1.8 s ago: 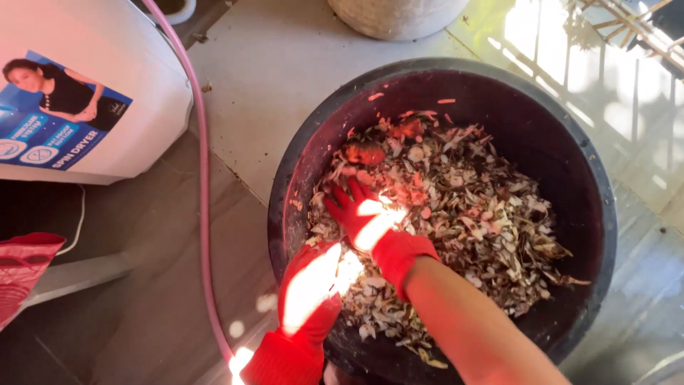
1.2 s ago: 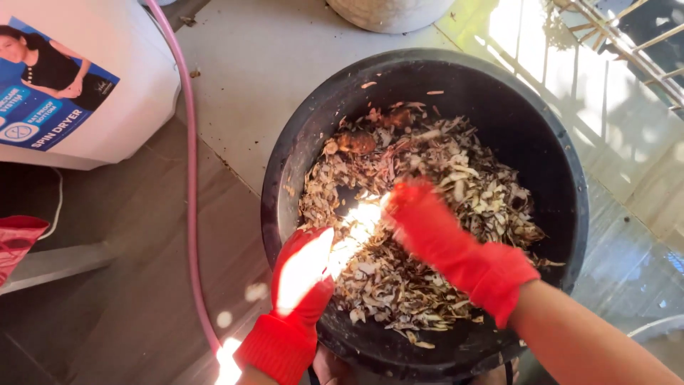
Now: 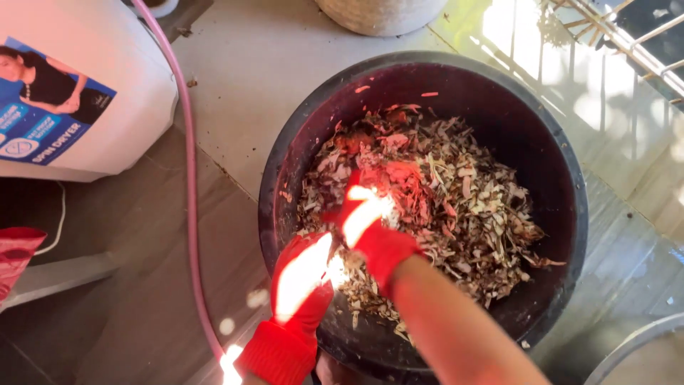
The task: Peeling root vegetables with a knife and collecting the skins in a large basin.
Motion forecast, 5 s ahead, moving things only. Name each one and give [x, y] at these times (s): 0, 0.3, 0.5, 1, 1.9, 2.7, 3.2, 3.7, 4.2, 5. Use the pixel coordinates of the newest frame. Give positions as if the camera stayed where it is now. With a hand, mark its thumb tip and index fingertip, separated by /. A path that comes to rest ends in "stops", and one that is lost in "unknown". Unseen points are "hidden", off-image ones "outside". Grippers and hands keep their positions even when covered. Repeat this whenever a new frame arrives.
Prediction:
cassava root: hidden [356, 188] [387, 208] [353, 194] [386, 219] [394, 374] [420, 369] [393, 308] [362, 319] [342, 332]
left hand: [328, 256]/[331, 236] [337, 265]/[334, 239] [329, 261]/[324, 236] [334, 259]/[328, 237] [399, 275]/[383, 210] [405, 350]/[393, 331] [399, 337]/[415, 329] [388, 293]/[406, 302] [364, 306]/[359, 288] [348, 317]/[343, 300]
right hand: [343, 202]/[362, 191] [369, 225]/[362, 222] [421, 233]/[427, 249] [366, 223]/[364, 219] [457, 294]/[451, 254] [394, 366]/[380, 360] [447, 329]/[444, 316] outside outside outside

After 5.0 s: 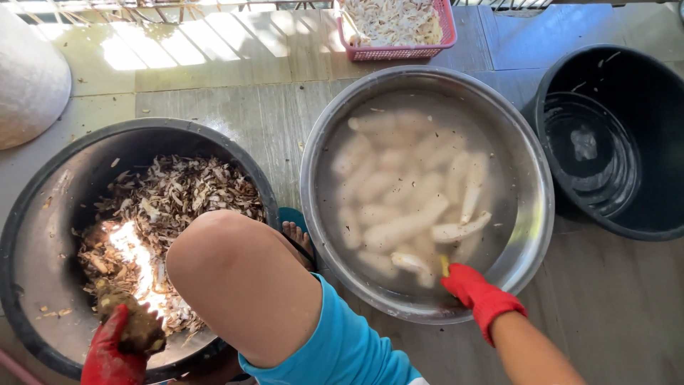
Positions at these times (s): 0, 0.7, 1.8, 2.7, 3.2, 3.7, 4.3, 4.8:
cassava root: [130, 319] [142, 297] [134, 298] [115, 310] [110, 291] [90, 295] [113, 288] [119, 302]
yellow-handled peeler knife: [445, 267] [453, 170] [150, 279] [141, 300] [131, 280] [145, 287] [202, 260] [135, 307]
left hand: [117, 306]/[124, 301] [128, 281]/[137, 277] [161, 299]/[138, 285] [66, 301]/[118, 280] [83, 289]/[97, 283] [69, 297]/[69, 289] [93, 287]/[97, 268] [67, 300]/[105, 296]
right hand: [449, 275]/[459, 252] [461, 192]/[450, 186] [179, 272]/[197, 262] [168, 307]/[174, 284] [157, 293]/[166, 267] [163, 296]/[170, 277] [199, 265]/[212, 250] [159, 308]/[168, 289]

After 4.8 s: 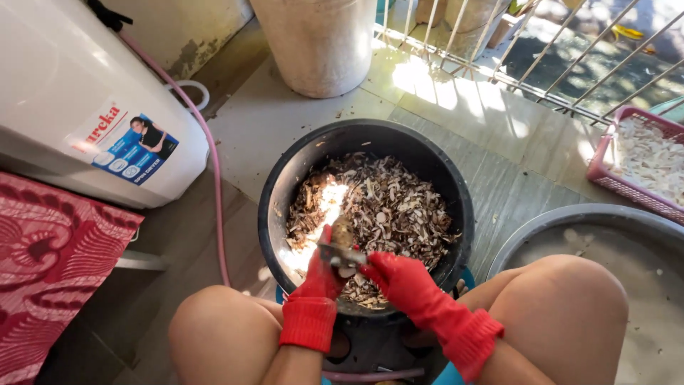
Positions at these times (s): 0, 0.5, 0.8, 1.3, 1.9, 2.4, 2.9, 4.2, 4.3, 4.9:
cassava root: [343, 246] [348, 266] [346, 265] [344, 262] [338, 249] [349, 251] [348, 254] [355, 254] [355, 255] [349, 251]
yellow-handled peeler knife: [354, 258] [371, 228] [361, 236] [365, 238] [362, 278] [374, 258] [364, 245] [381, 225] [383, 218] [380, 224]
left hand: [321, 222]/[339, 235] [336, 237]/[360, 256] [340, 236]/[361, 252] [331, 225]/[356, 243] [325, 227]/[345, 232] [332, 224]/[352, 230] [330, 230]/[348, 238] [337, 224]/[366, 237] [345, 227]/[369, 242] [336, 222]/[367, 238]
right hand: [361, 270]/[369, 260] [371, 241]/[383, 249] [366, 248]/[377, 253] [371, 239]/[379, 245] [352, 275]/[353, 262] [369, 261]/[371, 268] [364, 260]/[372, 254] [378, 236]/[385, 234] [384, 234]/[392, 232] [386, 235]/[389, 232]

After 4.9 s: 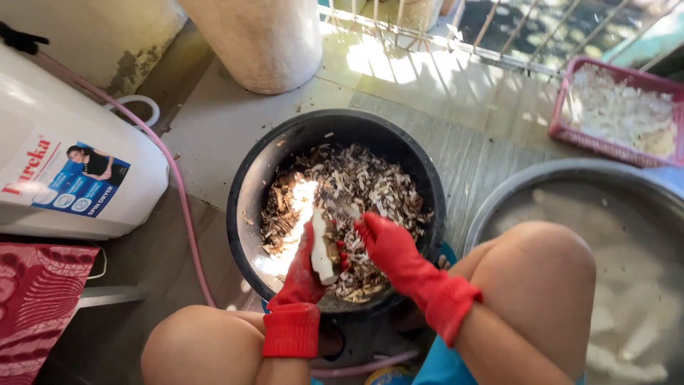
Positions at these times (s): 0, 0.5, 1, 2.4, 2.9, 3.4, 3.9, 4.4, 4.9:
cassava root: [324, 249] [318, 250] [332, 258] [323, 246] [326, 247] [321, 247] [340, 253] [340, 249] [312, 247]
yellow-handled peeler knife: [353, 216] [336, 237] [343, 230] [353, 222] [347, 233] [335, 244] [356, 211] [350, 213] [328, 258]
left hand: [306, 223]/[340, 232] [295, 228]/[325, 235] [326, 231]/[330, 235] [297, 221]/[325, 224] [305, 227]/[328, 229] [309, 220]/[336, 223] [325, 236]/[341, 242] [330, 233]/[332, 227] [298, 218]/[309, 207]
right hand: [359, 226]/[363, 222] [349, 247]/[356, 247] [348, 246]/[356, 246] [360, 232]/[362, 228] [352, 243]/[357, 232] [349, 249]/[353, 240] [358, 227]/[364, 229] [355, 232]/[364, 230] [335, 273]/[339, 264]

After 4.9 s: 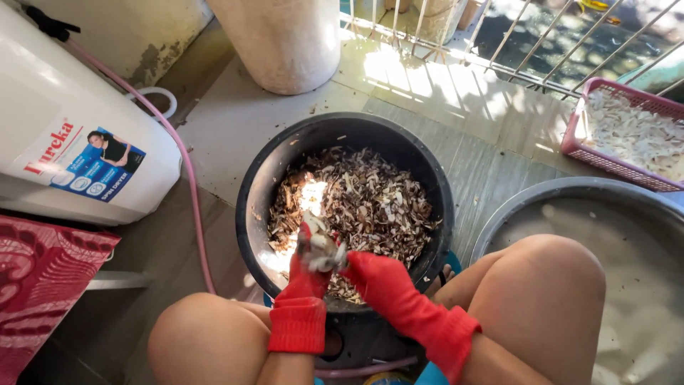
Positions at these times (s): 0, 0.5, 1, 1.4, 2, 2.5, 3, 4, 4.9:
cassava root: [318, 245] [319, 241] [330, 249] [331, 243] [326, 242] [325, 242] [333, 249] [324, 242] [328, 249]
yellow-handled peeler knife: [335, 257] [330, 250] [348, 223] [359, 211] [351, 239] [352, 235] [357, 228] [353, 232] [341, 238]
left hand: [307, 216]/[318, 205] [309, 245]/[321, 248] [312, 227]/[332, 228] [316, 221]/[336, 226] [308, 219]/[326, 225] [306, 222]/[322, 223] [315, 223]/[328, 214] [341, 227]/[358, 234] [319, 229]/[329, 231]
right hand: [340, 272]/[345, 263] [339, 265]/[347, 255] [351, 242]/[361, 240] [365, 229]/[375, 223] [360, 248]/[370, 248] [363, 245]/[369, 241] [359, 246]/[369, 246] [360, 243]/[369, 241] [345, 253]/[356, 253]

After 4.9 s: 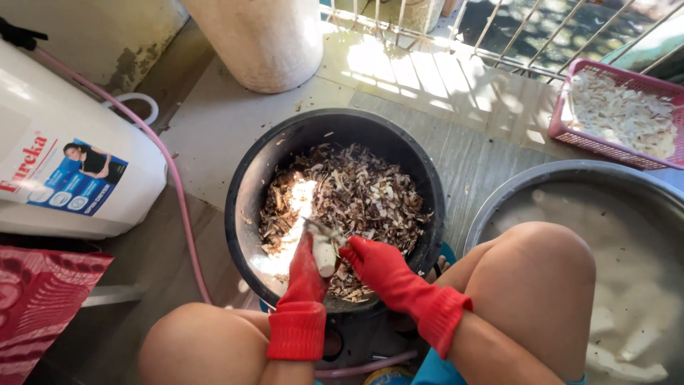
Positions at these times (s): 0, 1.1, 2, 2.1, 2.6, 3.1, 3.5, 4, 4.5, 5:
cassava root: [323, 249] [332, 255] [335, 253] [336, 253] [320, 254] [309, 250] [314, 245] [320, 251] [323, 245] [324, 242]
yellow-handled peeler knife: [335, 237] [342, 231] [359, 214] [359, 208] [329, 249] [336, 237] [338, 240] [326, 254] [356, 216] [347, 221]
left hand: [312, 230]/[323, 231] [315, 229]/[331, 233] [347, 246]/[332, 222] [346, 247]/[337, 223] [315, 221]/[335, 228] [288, 225]/[308, 221] [288, 223]/[304, 223] [300, 223]/[316, 226] [304, 225]/[331, 230] [309, 224]/[333, 228]
right hand: [340, 253]/[351, 252] [344, 244]/[356, 242] [362, 227]/[375, 228] [366, 222]/[376, 226] [341, 259]/[345, 253] [346, 252]/[352, 249] [351, 253]/[353, 240] [336, 265]/[347, 258] [361, 230]/[370, 234] [353, 234]/[365, 239]

